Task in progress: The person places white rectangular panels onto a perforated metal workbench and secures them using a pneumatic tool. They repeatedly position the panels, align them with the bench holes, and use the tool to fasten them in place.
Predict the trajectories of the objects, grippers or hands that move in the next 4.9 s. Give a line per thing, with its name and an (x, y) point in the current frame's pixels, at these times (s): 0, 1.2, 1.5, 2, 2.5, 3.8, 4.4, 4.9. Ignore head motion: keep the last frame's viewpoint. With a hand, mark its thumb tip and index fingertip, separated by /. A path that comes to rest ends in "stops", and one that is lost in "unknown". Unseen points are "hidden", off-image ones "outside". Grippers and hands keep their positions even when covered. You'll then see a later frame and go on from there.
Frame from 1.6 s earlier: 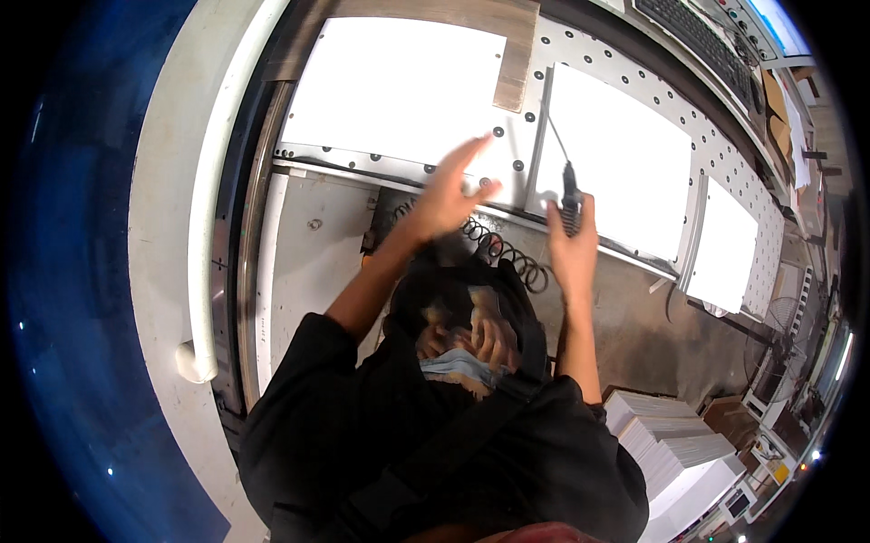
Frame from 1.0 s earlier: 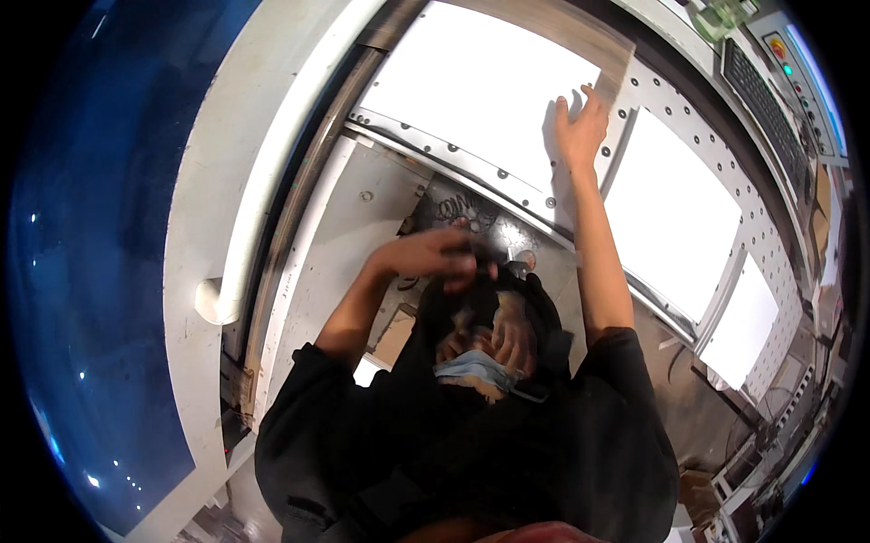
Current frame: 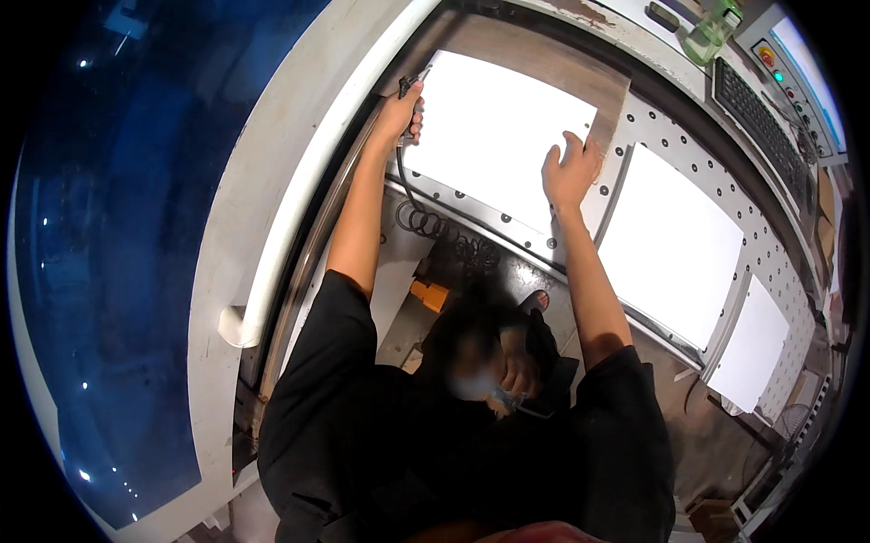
black air blow gun with coiled hose: (406, 95) (249, 303) (259, 310) stops
white panel with drilled holes: (498, 130) (498, 130) (489, 131) (494, 134) (531, 165) (631, 209) (633, 238) (627, 260)
left hand: (422, 85)/(421, 108) (268, 295)/(210, 315) (409, 194)/(382, 161) (419, 139)/(390, 119) (411, 148)/(403, 166) (421, 165)/(424, 176) (531, 237)/(515, 192) (532, 229)/(551, 208)
right hand: (555, 149)/(568, 133) (559, 153)/(566, 138) (541, 189)/(559, 165) (533, 232)/(563, 199) (612, 292)/(619, 253) (641, 373)/(662, 338) (672, 357)/(671, 347) (672, 365)/(665, 359)

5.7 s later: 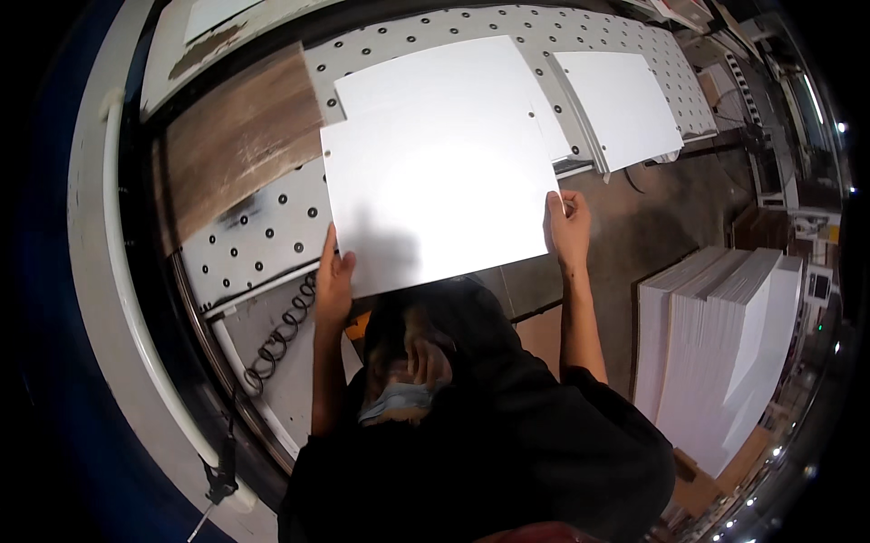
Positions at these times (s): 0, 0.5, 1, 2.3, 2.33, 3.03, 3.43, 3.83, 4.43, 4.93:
white panel with drilled holes: (442, 183) (562, 153) (607, 129) (622, 101) stops
plain white panel: (435, 68) (435, 68) (435, 68) (389, 131) (385, 131) (225, 177) (187, 181) (181, 167) stops
left hand: (351, 250)/(333, 224) (462, 230)/(449, 191) (396, 236)/(385, 211) (240, 199)/(200, 214) (237, 201)/(198, 215) (182, 226)/(171, 232) (229, 216)/(202, 238) (216, 192)/(187, 220) (205, 197)/(180, 216) (204, 200)/(173, 227)
right hand: (553, 194)/(553, 198) (628, 150)/(642, 149) (552, 144)/(568, 120) (533, 125)/(548, 105) (533, 126)/(547, 105) (332, 150)/(337, 124) (305, 214)/(294, 189) (303, 215)/(292, 190) (300, 214)/(289, 185) (275, 185)/(261, 154)

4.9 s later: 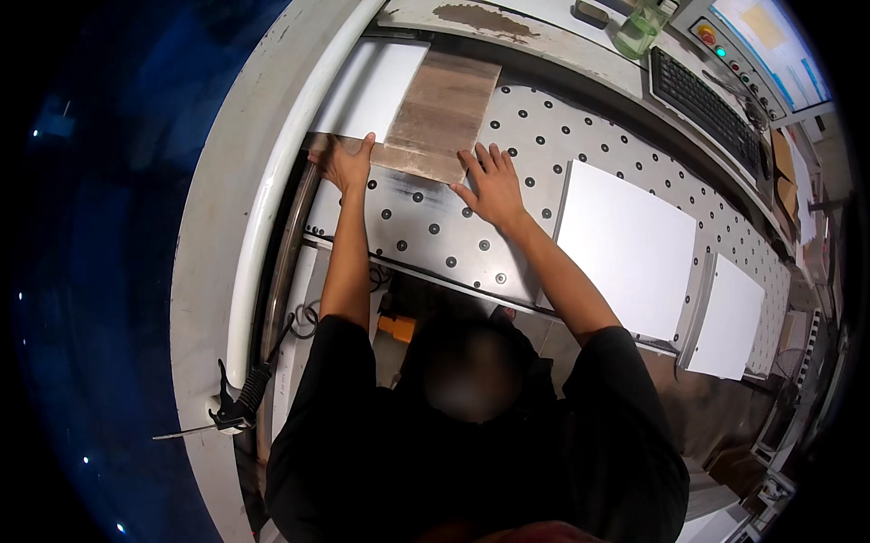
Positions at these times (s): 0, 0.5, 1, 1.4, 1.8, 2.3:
plain white panel: (367, 91) (344, 90) (332, 98) (341, 94) (355, 96) (372, 91)
left hand: (375, 137)/(325, 132) (364, 139)/(318, 137) (357, 144)/(317, 140) (364, 142)/(318, 138) (370, 141)/(323, 137) (379, 133)/(334, 130)
right hand: (456, 186)/(465, 151) (402, 183)/(399, 144) (374, 173)/(368, 138) (375, 172)/(372, 139) (380, 169)/(377, 138) (414, 233)/(412, 205)

